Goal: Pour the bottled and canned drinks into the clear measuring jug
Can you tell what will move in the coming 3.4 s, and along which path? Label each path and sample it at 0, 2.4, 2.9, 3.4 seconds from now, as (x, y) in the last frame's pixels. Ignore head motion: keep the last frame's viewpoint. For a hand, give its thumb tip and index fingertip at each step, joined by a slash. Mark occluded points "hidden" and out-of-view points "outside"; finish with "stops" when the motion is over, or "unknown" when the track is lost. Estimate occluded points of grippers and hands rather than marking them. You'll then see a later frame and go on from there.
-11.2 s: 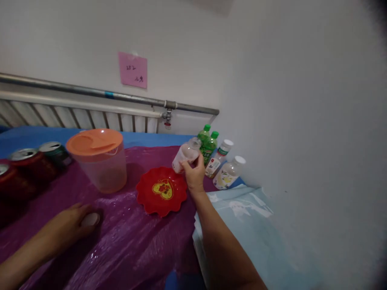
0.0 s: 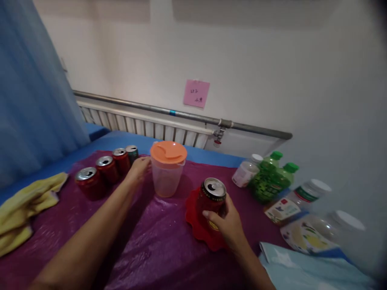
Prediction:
red drink can: (211, 201) (253, 189) stops
right hand: (204, 208)/(211, 186) (240, 207)/(236, 201) (240, 205)/(240, 195) (237, 198)/(238, 193)

